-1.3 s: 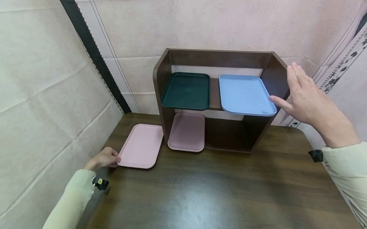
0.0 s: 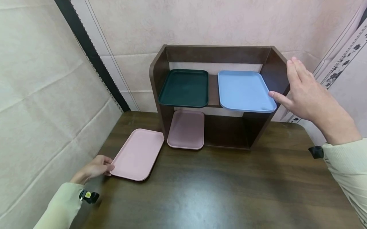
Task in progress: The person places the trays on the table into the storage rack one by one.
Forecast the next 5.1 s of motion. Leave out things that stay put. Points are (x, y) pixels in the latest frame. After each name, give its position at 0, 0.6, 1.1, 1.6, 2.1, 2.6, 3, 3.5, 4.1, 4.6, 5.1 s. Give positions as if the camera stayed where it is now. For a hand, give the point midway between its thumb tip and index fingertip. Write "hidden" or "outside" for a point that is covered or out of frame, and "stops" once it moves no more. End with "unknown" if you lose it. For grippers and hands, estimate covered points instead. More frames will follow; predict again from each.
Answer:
pink rectangular tray: (138, 154) (137, 163) (143, 169) (155, 173) (173, 171) (191, 168) (205, 160) (216, 150) (224, 140) (228, 135) (229, 134)
left hand: (113, 167) (111, 175) (117, 180) (129, 181) (145, 178) (164, 175) (178, 170) (193, 161) (202, 151) (209, 147) (211, 145)

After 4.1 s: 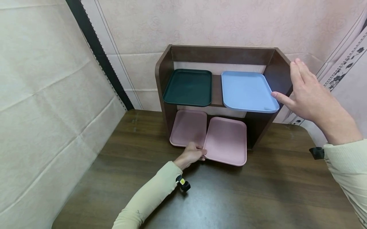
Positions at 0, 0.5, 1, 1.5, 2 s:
pink rectangular tray: (226, 140) (230, 135) stops
left hand: (204, 150) (211, 146) (213, 144) stops

